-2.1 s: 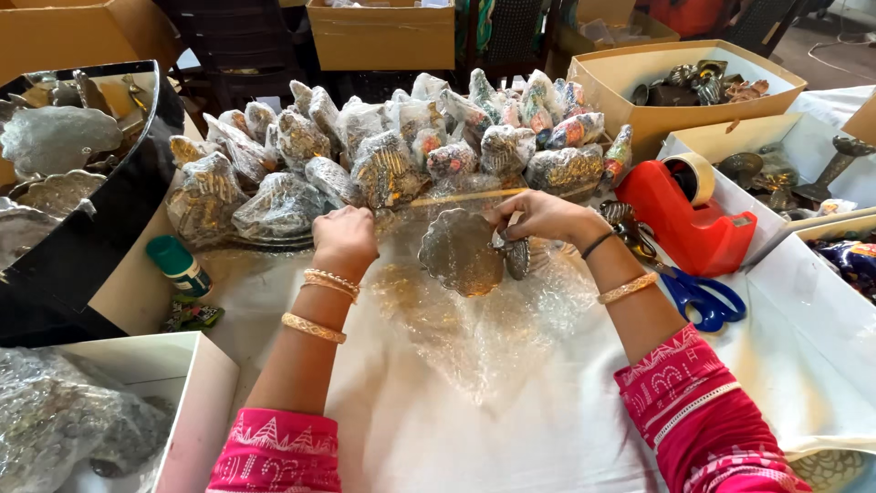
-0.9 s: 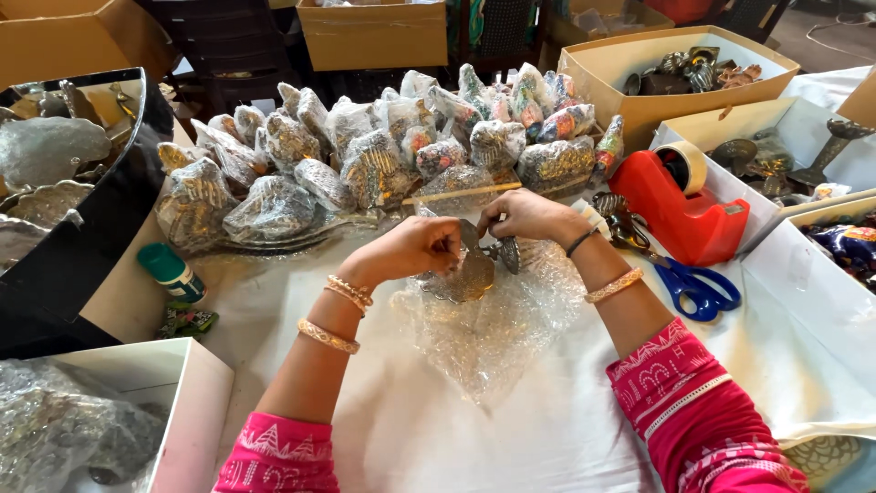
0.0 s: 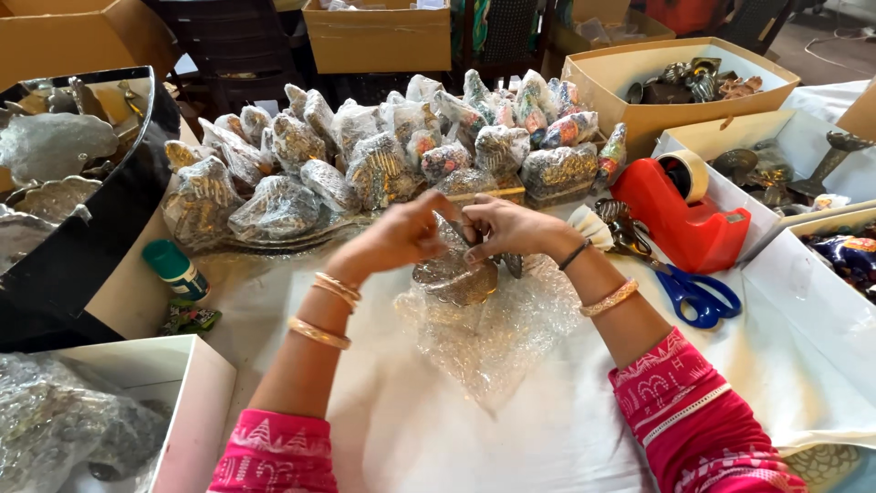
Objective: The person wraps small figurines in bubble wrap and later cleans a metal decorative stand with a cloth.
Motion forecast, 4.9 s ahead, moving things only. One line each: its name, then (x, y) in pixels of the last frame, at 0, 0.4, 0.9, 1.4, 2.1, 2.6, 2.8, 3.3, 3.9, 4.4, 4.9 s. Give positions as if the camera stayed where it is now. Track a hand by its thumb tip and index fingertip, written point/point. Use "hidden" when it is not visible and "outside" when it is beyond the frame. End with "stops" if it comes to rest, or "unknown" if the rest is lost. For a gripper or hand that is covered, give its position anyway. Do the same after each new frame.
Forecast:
left hand: (446, 249)/(451, 223) (434, 226)/(422, 245) (440, 219)/(443, 216) (447, 229)/(443, 214) (442, 223)/(444, 201) (436, 245)/(445, 240) (439, 247)/(448, 243) (441, 249)/(446, 250) (444, 223)/(434, 210) (445, 234)/(436, 237) (445, 238)/(434, 239)
right hand: (468, 263)/(475, 239) (469, 263)/(472, 238) (470, 267)/(474, 243) (470, 263)/(469, 245) (472, 260)/(469, 241) (469, 256)/(477, 224) (468, 244)/(455, 202) (477, 216)/(495, 227) (450, 230)/(461, 226) stops

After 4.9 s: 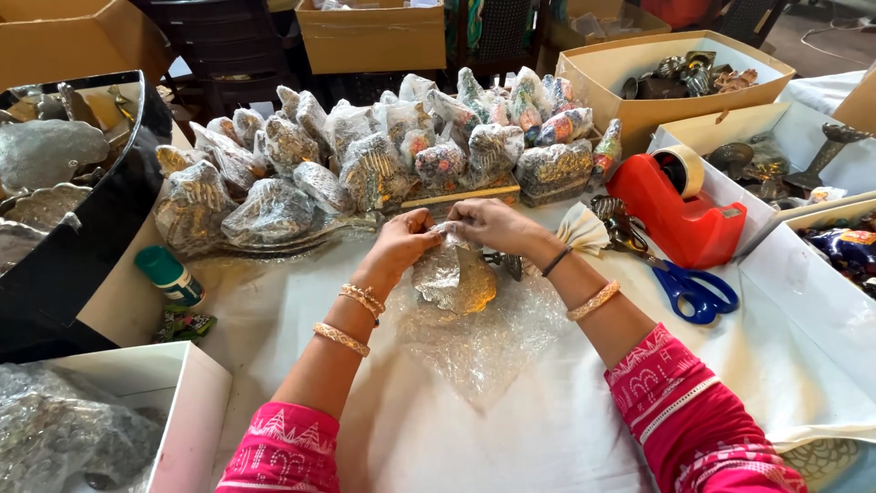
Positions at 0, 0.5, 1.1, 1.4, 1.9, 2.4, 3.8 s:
right hand: (447, 231)/(454, 229) (454, 252)/(458, 232) (452, 230)/(457, 231) (452, 235)/(461, 223) (453, 235)/(458, 226) (453, 235)/(458, 223) (447, 248)/(454, 227)

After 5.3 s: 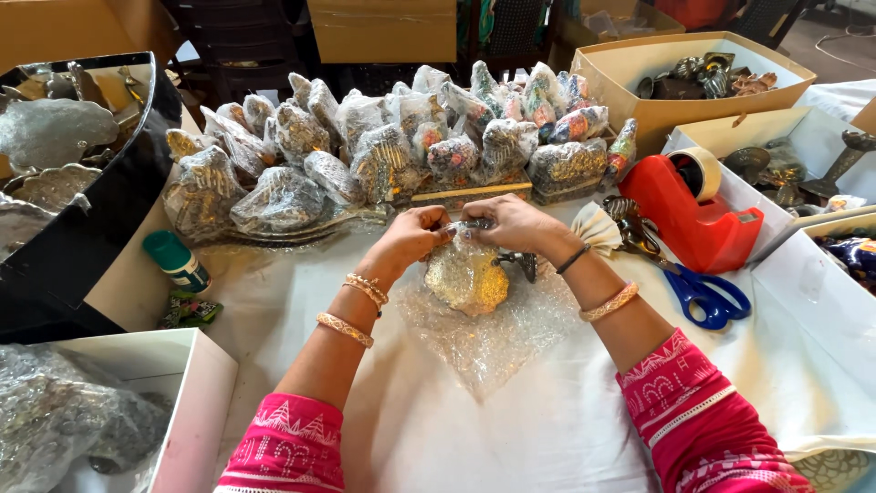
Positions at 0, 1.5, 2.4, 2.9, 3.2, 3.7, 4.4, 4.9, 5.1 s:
metal figurine with scalloped dish: (472, 273) (470, 262) (473, 255) (475, 251) (476, 251) (481, 251) stops
clear bubble wrap sheet: (485, 314) (486, 303) (485, 303) (495, 293) (501, 293) (510, 285) stops
left hand: (455, 232)/(448, 237) (448, 234)/(449, 226) (423, 290)/(412, 258) (414, 259)/(429, 262) (417, 285)/(440, 259) (440, 257)/(471, 225) (446, 247)/(431, 223) (446, 255)/(433, 255) (454, 252)/(440, 254)
right hand: (467, 238)/(466, 215) (482, 241)/(471, 241) (459, 228)/(452, 228) (450, 258)/(457, 240) (449, 260)/(450, 239) (460, 258)/(444, 231) (452, 262)/(454, 234) (461, 261)/(458, 233) (467, 262)/(462, 233)

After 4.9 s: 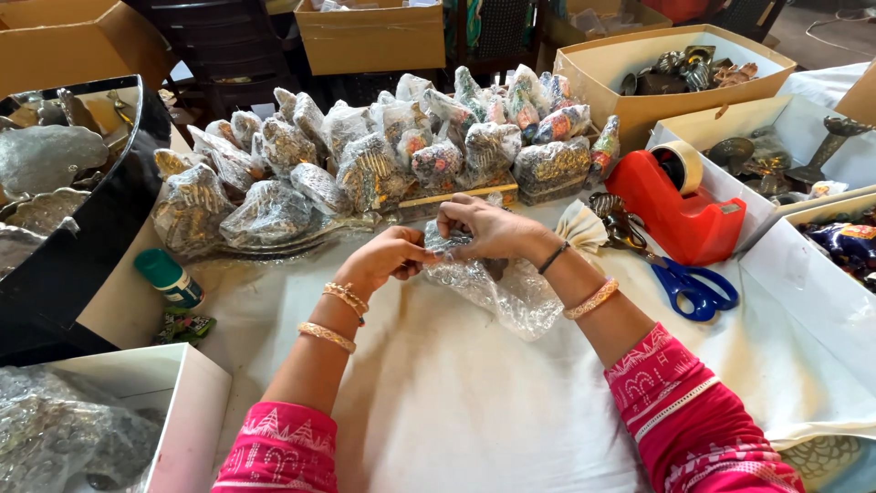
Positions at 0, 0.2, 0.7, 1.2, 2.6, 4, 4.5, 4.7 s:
clear bubble wrap sheet: (497, 283) (498, 284) (502, 282) (501, 280) (489, 270) (480, 256) (486, 258) (487, 257)
left hand: (437, 255)/(424, 256) (444, 252)/(431, 254) (447, 248)/(438, 247) (450, 246)/(430, 235) (454, 250)/(458, 216) stops
right hand: (451, 260)/(447, 233) (457, 262)/(451, 233) (460, 260)/(452, 231) (461, 254)/(456, 225) (489, 232)/(503, 226) (468, 241)/(475, 206) (470, 237)/(472, 210) (470, 234)/(481, 215)

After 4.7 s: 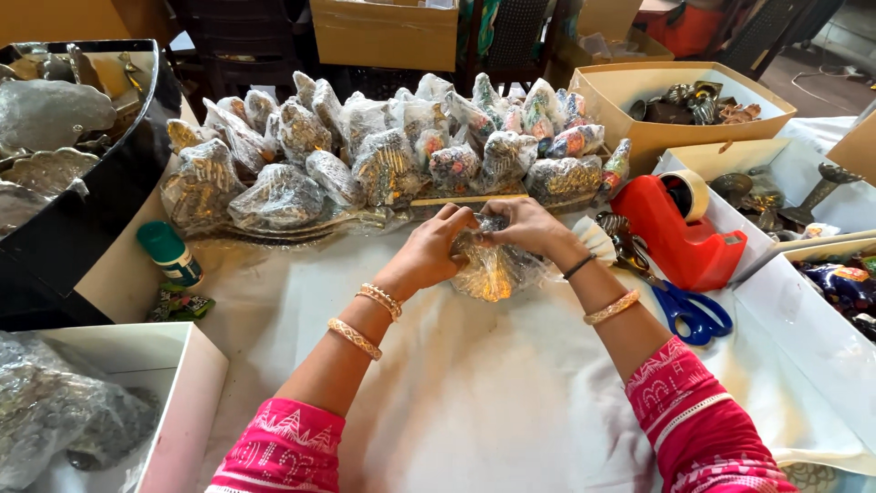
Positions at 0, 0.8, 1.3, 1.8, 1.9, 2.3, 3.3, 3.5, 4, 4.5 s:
right hand: (479, 244)/(490, 226) (479, 218)/(485, 217) (480, 226)/(475, 209) (484, 216)/(484, 212) (486, 232)/(476, 216) (485, 247)/(481, 220) (490, 270)/(485, 222) (488, 268)/(486, 212) (490, 286)/(485, 229) (485, 274)/(485, 218)

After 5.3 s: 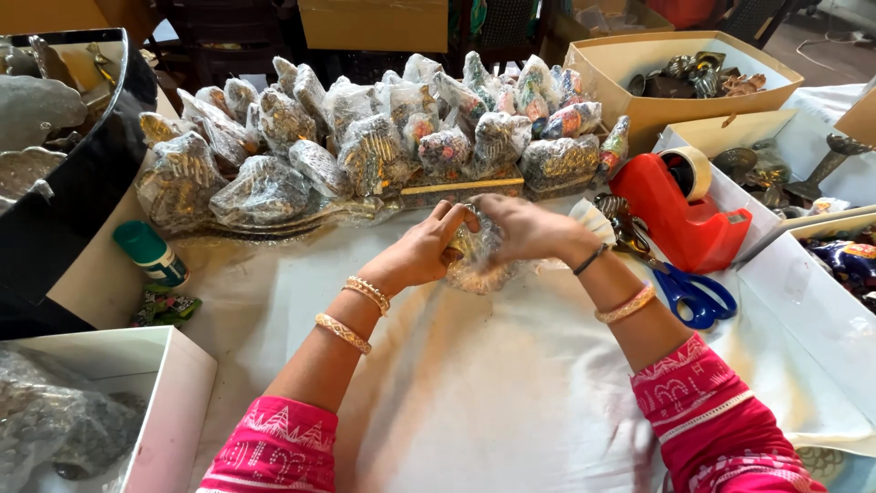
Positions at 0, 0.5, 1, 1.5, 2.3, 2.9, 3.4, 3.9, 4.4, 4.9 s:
right hand: (474, 263)/(480, 224) (480, 273)/(466, 205) (474, 261)/(480, 220) (464, 264)/(481, 221) (465, 269)/(478, 221) (483, 266)/(465, 199) (476, 262)/(469, 199) (485, 224)/(488, 198) (477, 235)/(474, 210) (482, 239)/(489, 218)

